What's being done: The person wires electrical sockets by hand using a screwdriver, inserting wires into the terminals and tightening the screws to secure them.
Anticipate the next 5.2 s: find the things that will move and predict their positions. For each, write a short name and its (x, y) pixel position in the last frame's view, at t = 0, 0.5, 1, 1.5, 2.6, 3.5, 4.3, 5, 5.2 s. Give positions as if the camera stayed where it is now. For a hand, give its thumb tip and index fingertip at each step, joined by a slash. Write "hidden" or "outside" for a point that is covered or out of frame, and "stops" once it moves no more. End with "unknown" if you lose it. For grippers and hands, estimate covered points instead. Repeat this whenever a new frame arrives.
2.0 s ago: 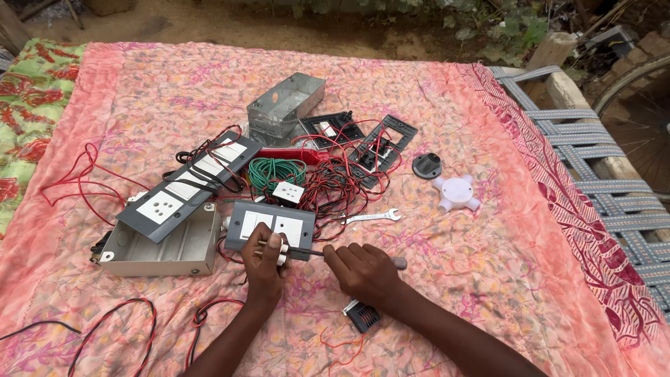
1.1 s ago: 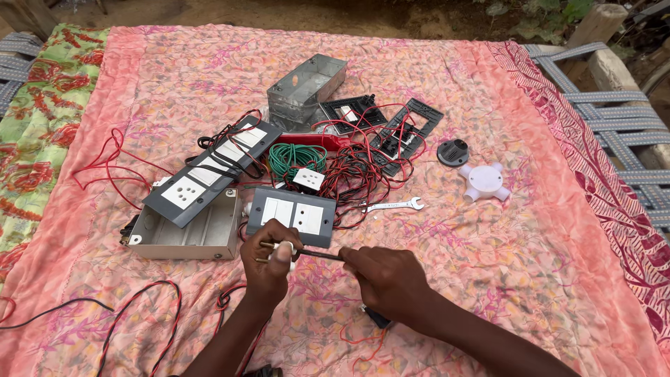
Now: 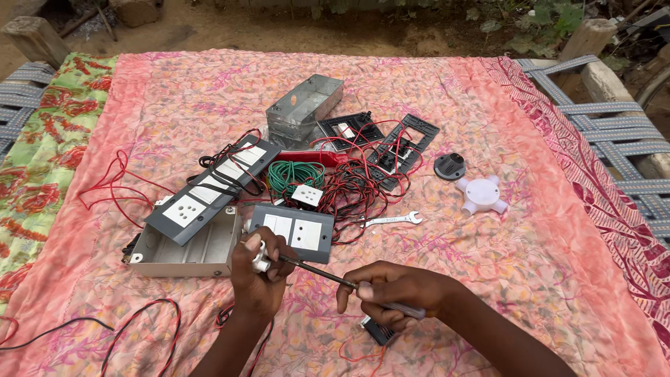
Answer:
screwdriver with dark shaft: (353, 286) (350, 282) (344, 272) (348, 250) (339, 249) (345, 254) (349, 272) (360, 245) (356, 254)
white two-pin plug: (262, 259) (258, 254) (249, 256) (260, 249) (259, 257) (273, 253) (269, 276) (277, 288) (272, 278)
left hand: (256, 240)/(273, 258) (246, 237)/(263, 254) (235, 240)/(257, 260) (247, 241)/(265, 258) (254, 241)/(263, 261) (265, 236)/(294, 238) (286, 272)/(300, 285) (294, 292)/(308, 290) (285, 280)/(298, 289)
right hand: (357, 298)/(348, 301) (363, 300)/(338, 280) (369, 291)/(350, 258) (358, 273)/(357, 250) (357, 257)/(363, 235) (369, 261)/(358, 255) (359, 264)/(356, 271) (371, 245)/(372, 229) (371, 254)/(361, 240)

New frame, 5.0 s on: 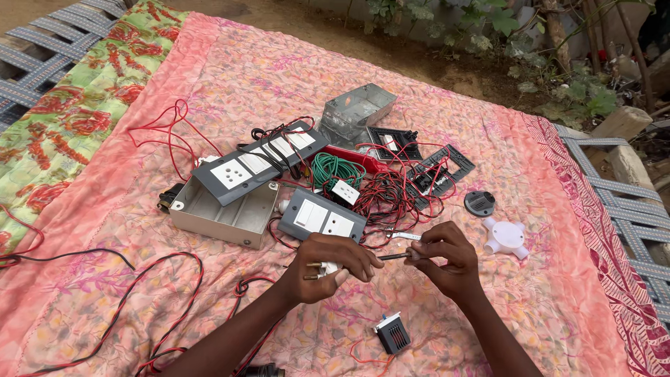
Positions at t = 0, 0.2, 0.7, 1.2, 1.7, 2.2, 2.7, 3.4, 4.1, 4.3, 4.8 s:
screwdriver with dark shaft: (398, 256) (388, 263) (390, 259) (390, 258) (386, 261) (380, 262) (380, 259) (380, 254) (385, 248) (389, 246) (398, 239)
white two-pin plug: (328, 269) (326, 258) (325, 252) (318, 256) (323, 253) (317, 241) (322, 231) (323, 229) (326, 230) (335, 227) (336, 215)
left hand: (346, 278)/(356, 280) (342, 264)/(346, 277) (343, 254)/(347, 270) (338, 263)/(340, 275) (339, 257)/(345, 269) (326, 230)/(330, 247) (292, 215)/(330, 209) (297, 213)/(329, 204) (300, 212)/(330, 206) (328, 213)/(338, 202) (327, 211)/(331, 236)
right hand: (409, 259)/(414, 244) (405, 267)/(396, 251) (394, 272)/(404, 253) (410, 264)/(411, 260) (395, 270)/(407, 259) (394, 280)/(398, 260) (390, 272)/(405, 263) (392, 277)/(386, 257) (395, 264)/(398, 253) (409, 258)/(408, 252) (417, 257)/(410, 237)

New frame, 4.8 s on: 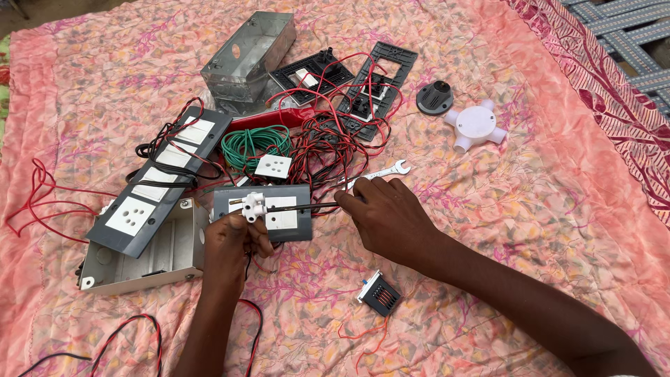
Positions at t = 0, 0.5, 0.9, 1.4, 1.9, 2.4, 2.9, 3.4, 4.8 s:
white two-pin plug: (253, 207) (259, 228) (252, 215) (254, 231) (248, 223) (256, 216) (254, 200) (252, 222) (254, 235)
left hand: (234, 213)/(265, 229) (213, 240)/(248, 215) (135, 252)/(247, 235) (158, 248)/(251, 213) (160, 228)/(253, 213) (150, 230)/(255, 213) (158, 222)/(255, 231) (168, 229)/(257, 199) (176, 216)/(268, 222)
right hand: (357, 213)/(339, 196) (358, 220)/(348, 210) (357, 216)/(348, 205) (357, 219)/(350, 209) (356, 215)/(348, 204) (357, 215)/(348, 205) (357, 213)/(348, 201) (356, 217)/(350, 206) (359, 220)/(350, 210)

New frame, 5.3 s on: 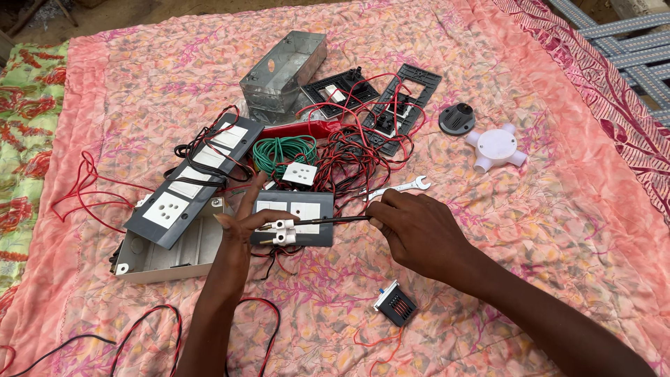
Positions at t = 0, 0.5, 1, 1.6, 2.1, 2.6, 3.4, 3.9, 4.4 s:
white two-pin plug: (284, 231) (280, 207) (276, 218) (279, 228) (282, 203) (284, 203) (277, 231) (279, 222) (278, 224)
left hand: (217, 220)/(292, 219) (199, 216)/(288, 224) (195, 215)/(282, 233) (209, 221)/(282, 212) (192, 214)/(284, 221) (202, 215)/(288, 228) (184, 219)/(281, 202) (204, 227)/(278, 185) (205, 213)/(281, 220)

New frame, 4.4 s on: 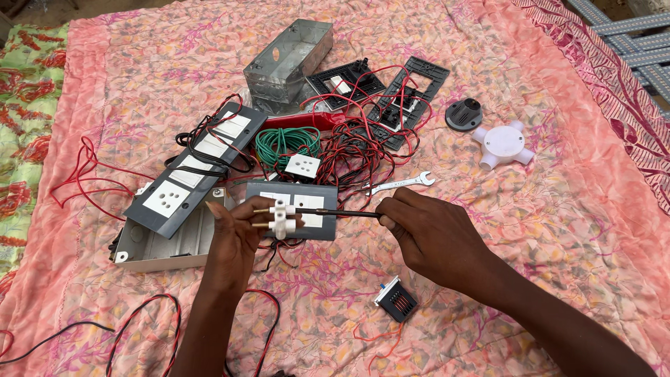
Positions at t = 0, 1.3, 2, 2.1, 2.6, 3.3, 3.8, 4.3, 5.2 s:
white two-pin plug: (282, 218) (278, 224) (276, 221) (278, 224) (281, 201) (280, 213) (285, 202) (282, 212) (283, 216)
left hand: (208, 205)/(284, 213) (237, 237)/(291, 207) (194, 217)/(275, 198) (195, 217)/(278, 205) (218, 227)/(286, 198) (253, 212)/(254, 205) (278, 264)/(276, 260) (279, 269)/(290, 236) (275, 252)/(288, 210)

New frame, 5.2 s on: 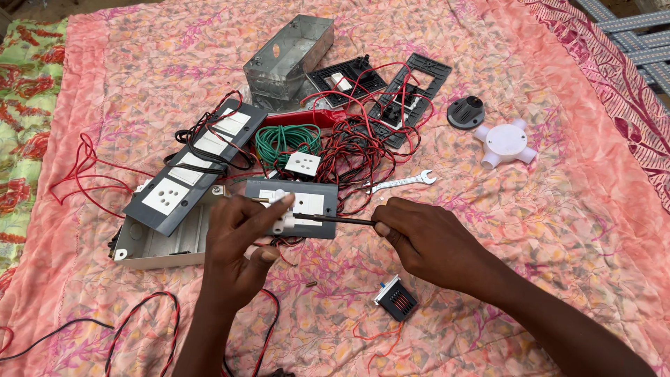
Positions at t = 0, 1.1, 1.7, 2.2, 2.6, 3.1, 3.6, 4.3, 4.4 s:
screwdriver with dark shaft: (360, 222) (363, 230) (363, 219) (360, 219) (360, 222) (348, 238) (338, 249) (338, 235) (331, 247)
white two-pin plug: (282, 213) (270, 233) (245, 217) (247, 220) (246, 214) (263, 220) (41, 239) (330, 268) (333, 271)
small brass terminal piece: (311, 284) (311, 284) (311, 284) (311, 284) (311, 284) (311, 284) (323, 270) (339, 251) hidden
left hand: (273, 249)/(287, 207) (264, 255)/(273, 196) (219, 218)/(242, 199) (266, 217)/(270, 212) (260, 210)/(264, 206) (249, 215)/(260, 208) (1, 245)/(33, 238) (330, 243)/(345, 252) (334, 247)/(346, 255)
right hand: (379, 226)/(386, 229) (389, 233)/(396, 235) (393, 228)/(395, 222) (383, 233)/(388, 224) (382, 242)/(383, 225) (365, 259)/(369, 244) (354, 266)/(359, 256) (347, 266)/(344, 241) (347, 271)/(342, 248)

